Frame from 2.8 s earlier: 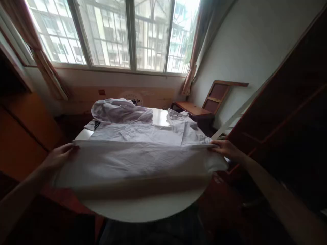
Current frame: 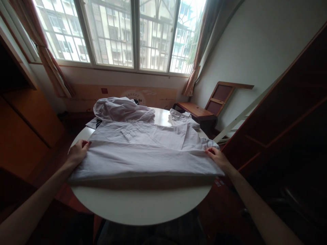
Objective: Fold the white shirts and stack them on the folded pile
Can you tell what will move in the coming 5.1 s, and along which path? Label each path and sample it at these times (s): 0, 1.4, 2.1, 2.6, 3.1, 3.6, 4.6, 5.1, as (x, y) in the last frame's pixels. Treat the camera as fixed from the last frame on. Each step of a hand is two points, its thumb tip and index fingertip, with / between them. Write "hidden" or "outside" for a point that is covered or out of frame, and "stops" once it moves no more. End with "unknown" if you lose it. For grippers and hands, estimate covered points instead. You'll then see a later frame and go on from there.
left hand: (90, 143)/(88, 145) (124, 155)/(124, 147) (93, 153)/(94, 145) (152, 161)/(155, 150) (156, 163)/(157, 153) (144, 149)/(144, 142) (110, 124)/(111, 123) (100, 121)/(100, 122)
right hand: (205, 151)/(206, 153) (169, 164)/(169, 152) (199, 162)/(203, 153) (155, 161)/(155, 150) (162, 163)/(163, 151) (170, 157)/(172, 147) (187, 128)/(186, 126) (193, 122)/(195, 122)

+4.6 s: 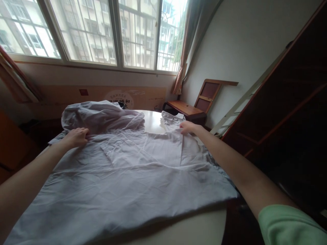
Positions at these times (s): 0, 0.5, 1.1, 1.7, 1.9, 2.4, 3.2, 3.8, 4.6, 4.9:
white shirt with chest pocket: (138, 167) (136, 168) (135, 191) (136, 194) (135, 197) (131, 206) (134, 200) (136, 204) (138, 192) (139, 211)
left hand: (85, 138)/(87, 136) (64, 139)/(65, 140) (36, 197)/(37, 196) (27, 214)/(30, 209) (21, 214)/(22, 213) outside/(2, 228) (85, 232)/(100, 203) (35, 234)/(56, 207) unknown
right hand: (183, 133)/(181, 131) (191, 128)/(192, 127) (215, 171)/(213, 175) (213, 174)/(211, 175) (214, 172)/(214, 174) (219, 174)/(218, 174) (197, 149)/(203, 151) (197, 167)/(196, 155) (203, 152)/(197, 151) (210, 194)/(198, 190)

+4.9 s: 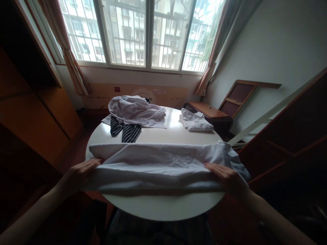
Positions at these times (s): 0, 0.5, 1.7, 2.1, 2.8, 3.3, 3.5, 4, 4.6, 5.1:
left hand: (94, 169)/(101, 166) (97, 171)/(107, 164) (114, 158)/(117, 157) (130, 161)/(131, 162) (129, 153)/(137, 152) (138, 165)/(144, 164) (137, 174)/(147, 162) (128, 175)/(143, 169) (163, 165)/(165, 151) (104, 164)/(105, 164)
right hand: (216, 171)/(205, 168) (215, 171)/(205, 167) (197, 164)/(193, 164) (177, 163)/(171, 163) (179, 142)/(179, 147) (179, 144)/(178, 147) (179, 144)/(178, 147) (179, 144)/(177, 147) (180, 144)/(177, 145) (208, 170)/(196, 162)

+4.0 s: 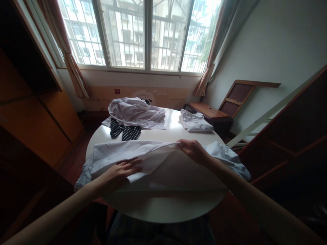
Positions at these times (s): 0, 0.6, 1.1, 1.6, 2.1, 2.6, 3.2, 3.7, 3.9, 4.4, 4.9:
white shirt with chest pocket: (159, 165) (159, 165) (159, 167) (157, 167) (157, 167) (158, 169) (157, 170) (155, 170) (154, 170) (156, 168) (161, 166)
left hand: (128, 177)/(143, 171) (163, 166)/(165, 152) (104, 166)/(105, 166) (90, 161)/(90, 163) (89, 165)/(87, 156) (159, 154)/(160, 143) (122, 150)/(124, 142) (108, 144)/(104, 148) (107, 145)/(103, 149) (107, 145)/(103, 148) (130, 139)/(130, 134)
right hand: (178, 145)/(176, 148) (179, 145)/(176, 146) (207, 170)/(195, 163) (228, 171)/(217, 167) (227, 174)/(219, 169) (168, 156)/(162, 147) (212, 149)/(210, 145) (213, 144)/(219, 147) (214, 143)/(219, 146) (211, 139)/(215, 143) (193, 137)/(193, 133)

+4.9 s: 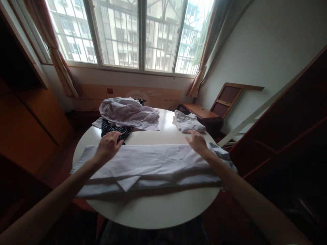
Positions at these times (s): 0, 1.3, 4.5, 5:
white shirt with chest pocket: (154, 167) (152, 166) (175, 154) (175, 155)
left hand: (122, 141)/(122, 135) (97, 152)/(87, 153) (161, 135)/(164, 131) (144, 140)/(143, 132)
right hand: (187, 138)/(187, 133) (205, 147)/(211, 147) (151, 147)/(148, 147) (166, 151)/(168, 147)

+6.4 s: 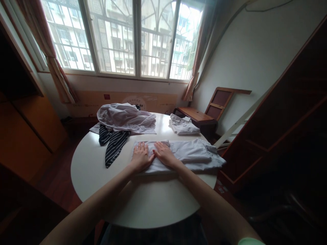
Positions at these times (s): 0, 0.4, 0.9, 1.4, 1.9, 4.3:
white shirt with chest pocket: (173, 157) (173, 157) (172, 157) (172, 158) (171, 159) (153, 158)
left hand: (154, 154)/(147, 145) (154, 154)/(147, 145) (145, 144)/(142, 142) unknown
right hand: (154, 151)/(155, 145) (178, 147)/(179, 143) (191, 149)/(193, 146) (191, 148)/(193, 146) (191, 149)/(193, 146) (129, 161)/(128, 156)

